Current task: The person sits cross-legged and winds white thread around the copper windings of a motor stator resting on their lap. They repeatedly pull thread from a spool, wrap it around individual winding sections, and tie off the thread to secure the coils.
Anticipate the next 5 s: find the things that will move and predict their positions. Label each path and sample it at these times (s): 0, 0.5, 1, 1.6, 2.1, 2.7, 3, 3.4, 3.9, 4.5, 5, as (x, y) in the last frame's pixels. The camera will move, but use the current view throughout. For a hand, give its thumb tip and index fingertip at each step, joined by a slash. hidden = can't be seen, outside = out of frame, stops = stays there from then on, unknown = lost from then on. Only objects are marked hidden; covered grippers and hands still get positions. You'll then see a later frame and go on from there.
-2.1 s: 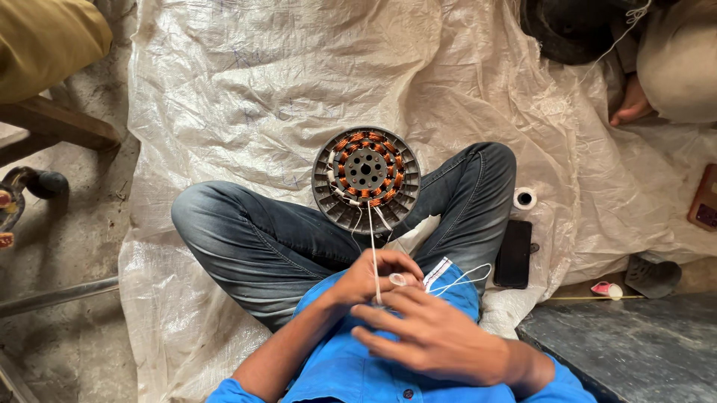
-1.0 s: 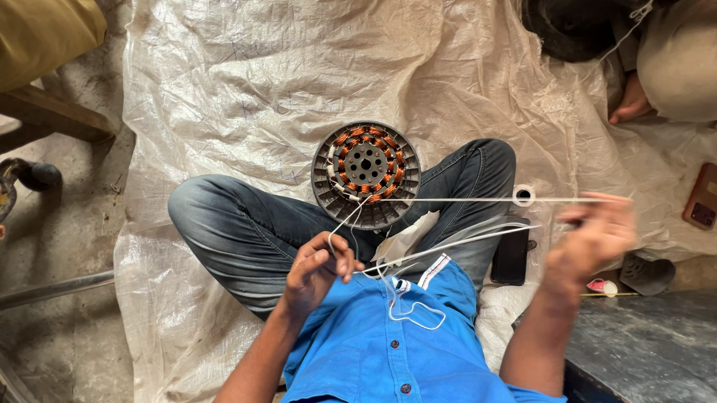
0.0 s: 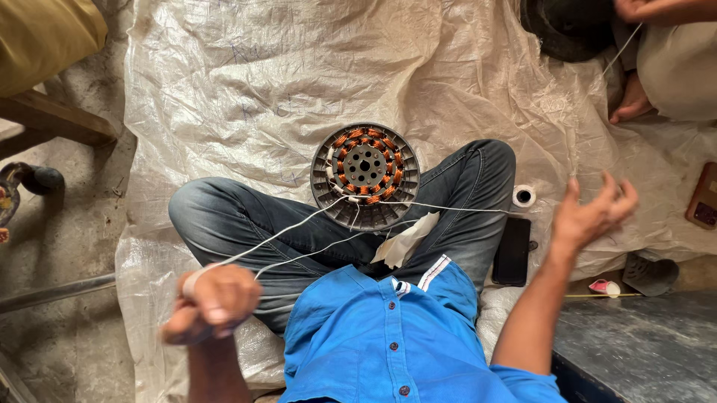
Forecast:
white binding thread: (280, 233) (302, 231) (318, 225) (437, 211) (347, 231) (387, 233) (381, 197) (379, 176) (372, 169) (396, 256) (382, 203)
left hand: (185, 317)/(216, 320) (247, 291)/(272, 300) (298, 279)/(324, 280) (322, 289)/(337, 286) (357, 296)/(359, 288) (408, 271)/(410, 256) (380, 204)/(379, 195) (358, 198)/(354, 189) (361, 212)/(366, 196) (364, 205)/(366, 193) (365, 205)/(366, 192)
right hand: (606, 170)/(605, 174) (421, 209)/(425, 207) (445, 205)/(455, 190) (570, 180)/(580, 180) (465, 201)/(469, 200) (370, 245)/(365, 225) (380, 230)/(380, 222) (376, 195)/(383, 190) (373, 187)/(378, 178) (436, 322)/(417, 297) (380, 219)/(390, 204)

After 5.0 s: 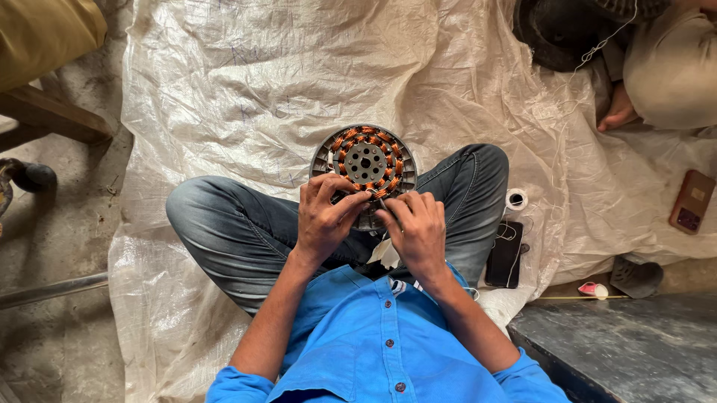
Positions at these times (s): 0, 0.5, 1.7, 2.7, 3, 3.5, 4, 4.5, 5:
white binding thread: (382, 205) (374, 211) (426, 279) (403, 242) (402, 230) (341, 213) (339, 228) (347, 213) (318, 185)
left hand: (366, 206)/(367, 193) (366, 207)/(367, 194) (363, 205)/(353, 201) (362, 250)/(360, 242) (355, 246)/(355, 241) (290, 212)/(290, 208) (302, 222)/(303, 222) (355, 244)/(355, 220) (284, 188)/(271, 183)
right hand: (379, 221)/(390, 206) (375, 231)/(378, 224) (362, 200)/(366, 196) (473, 244)/(465, 251) (483, 225)/(472, 225) (384, 237)/(380, 233) (387, 240)/(383, 234) (359, 232)/(358, 223) (397, 216)/(397, 210)

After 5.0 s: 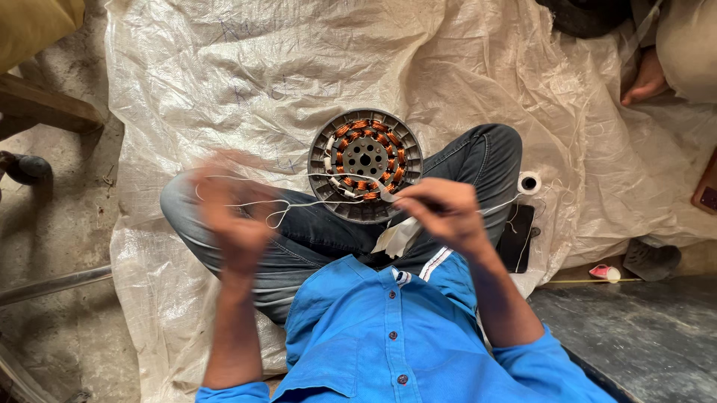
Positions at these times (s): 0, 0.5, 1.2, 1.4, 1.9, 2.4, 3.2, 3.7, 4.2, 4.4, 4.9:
white binding thread: (314, 176) (290, 193) (294, 196) (291, 198) (286, 206) (297, 209) (287, 204) (282, 204) (274, 202) stops
left hand: (277, 181)/(264, 177) (152, 189)/(155, 173) (200, 193)/(217, 210) (103, 199)/(62, 206) (347, 253)/(350, 250) (338, 324)/(343, 287) (372, 232)/(371, 221) (360, 227)/(358, 225) (348, 204)/(351, 199) (345, 205)/(344, 201) (359, 208)/(357, 203)
right hand: (400, 206)/(400, 199) (427, 201)/(426, 194) (431, 215)/(430, 206) (467, 192)/(470, 185) (413, 239)/(413, 227) (435, 199)/(432, 190) (433, 196)/(429, 182) (399, 220)/(401, 212) (396, 195)/(402, 191) (394, 187)/(400, 184) (393, 179)/(397, 176)

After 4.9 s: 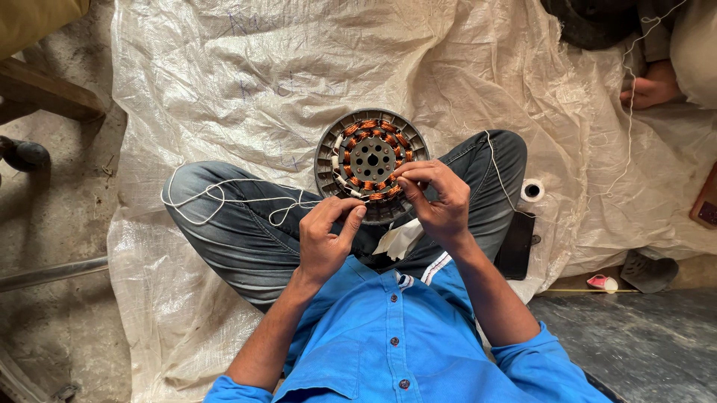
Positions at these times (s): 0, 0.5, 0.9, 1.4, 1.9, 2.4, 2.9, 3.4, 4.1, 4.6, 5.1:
white binding thread: (280, 200) (278, 203) (279, 202) (264, 201) (353, 249) (319, 237) (338, 209) (345, 205) (352, 202) (353, 204) (447, 193)
left hand: (364, 209)/(361, 203) (364, 213)/(363, 207) (366, 211)/(362, 204) (373, 221)/(375, 211) (389, 261)/(389, 250) (369, 260)/(382, 255) (323, 228)/(337, 229) (338, 226)/(347, 229) (343, 219)/(347, 220) (341, 223)/(343, 222) (329, 224)/(335, 226)
right hand: (399, 181)/(403, 178) (396, 185)/(402, 181) (388, 178)/(389, 171) (383, 190)/(386, 164) (368, 322)/(347, 314) (428, 264)/(416, 249) (580, 199)/(630, 194) (419, 213)/(420, 212) (397, 210)/(405, 204) (429, 207)/(437, 190) (599, 190)/(602, 192)

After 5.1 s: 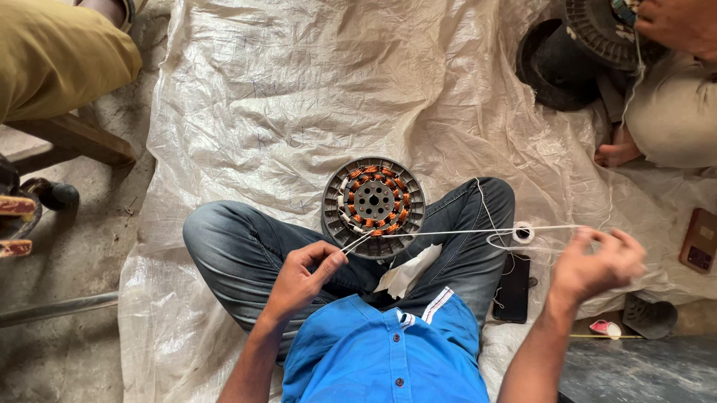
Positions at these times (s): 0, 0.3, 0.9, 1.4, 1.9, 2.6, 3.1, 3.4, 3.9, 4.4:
white binding thread: (448, 233) (357, 247) (375, 245) (378, 214) (386, 220) (471, 231) (477, 230) (394, 217) (424, 294) (480, 262)
left hand: (340, 260)/(345, 263) (345, 271)/(350, 271) (365, 260)/(378, 253) (347, 192)/(348, 174) (371, 238)/(369, 228) (371, 240)/(373, 228) (376, 243)/(378, 231) stops
right hand: (587, 231)/(590, 233) (398, 248)/(407, 236) (392, 263)/(392, 249) (381, 258)/(380, 250) (384, 259)/(380, 250) (375, 217)/(375, 209) (379, 214)/(381, 205) (399, 239)/(412, 219) (454, 331)/(452, 318) (387, 248)/(394, 241)

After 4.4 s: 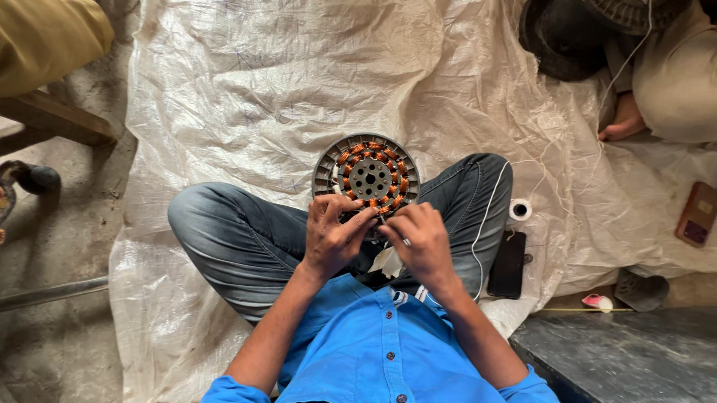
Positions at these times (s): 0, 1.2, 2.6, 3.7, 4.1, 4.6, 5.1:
white binding thread: (476, 244) (476, 249) (374, 229) (365, 230) (407, 250) (366, 226) (289, 221)
left hand: (372, 223)/(373, 208) (388, 213)/(379, 213) (368, 219)/(371, 206) (365, 274)/(373, 263) (365, 271)/(363, 250) (260, 242)/(275, 249) (365, 288)/(350, 277)
right hand: (381, 231)/(388, 223) (380, 246)/(380, 245) (374, 248)/(372, 246) (385, 287)/(385, 279) (455, 255)/(454, 253) (449, 217)/(451, 211) (363, 269)/(369, 260)

